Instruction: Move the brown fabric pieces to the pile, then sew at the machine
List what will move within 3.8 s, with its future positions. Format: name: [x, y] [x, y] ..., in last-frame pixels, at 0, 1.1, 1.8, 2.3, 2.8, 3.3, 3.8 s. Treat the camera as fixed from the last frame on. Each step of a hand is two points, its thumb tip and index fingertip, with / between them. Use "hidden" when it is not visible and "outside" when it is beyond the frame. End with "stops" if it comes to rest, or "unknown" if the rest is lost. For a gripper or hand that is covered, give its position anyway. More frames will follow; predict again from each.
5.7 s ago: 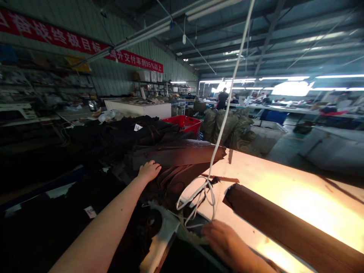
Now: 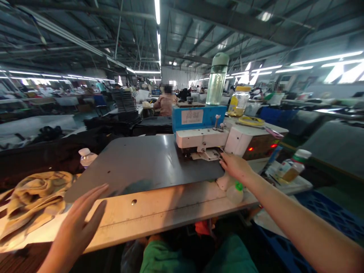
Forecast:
right hand: [221, 161]/[221, 157] [188, 163]/[185, 156] [190, 164]/[187, 159] [194, 169]/[189, 162] [196, 170]/[192, 173] [180, 164]/[176, 168] [181, 164]/[176, 169]

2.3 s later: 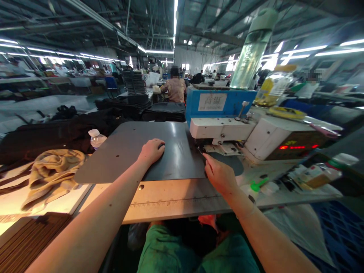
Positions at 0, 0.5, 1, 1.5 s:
left hand: [164, 147]/[166, 145] [180, 148]/[183, 148] [177, 139]/[184, 144] [182, 142]/[184, 146]
right hand: [209, 164]/[203, 155] [214, 166]/[207, 168] [195, 156]/[189, 160] [195, 157]/[189, 161]

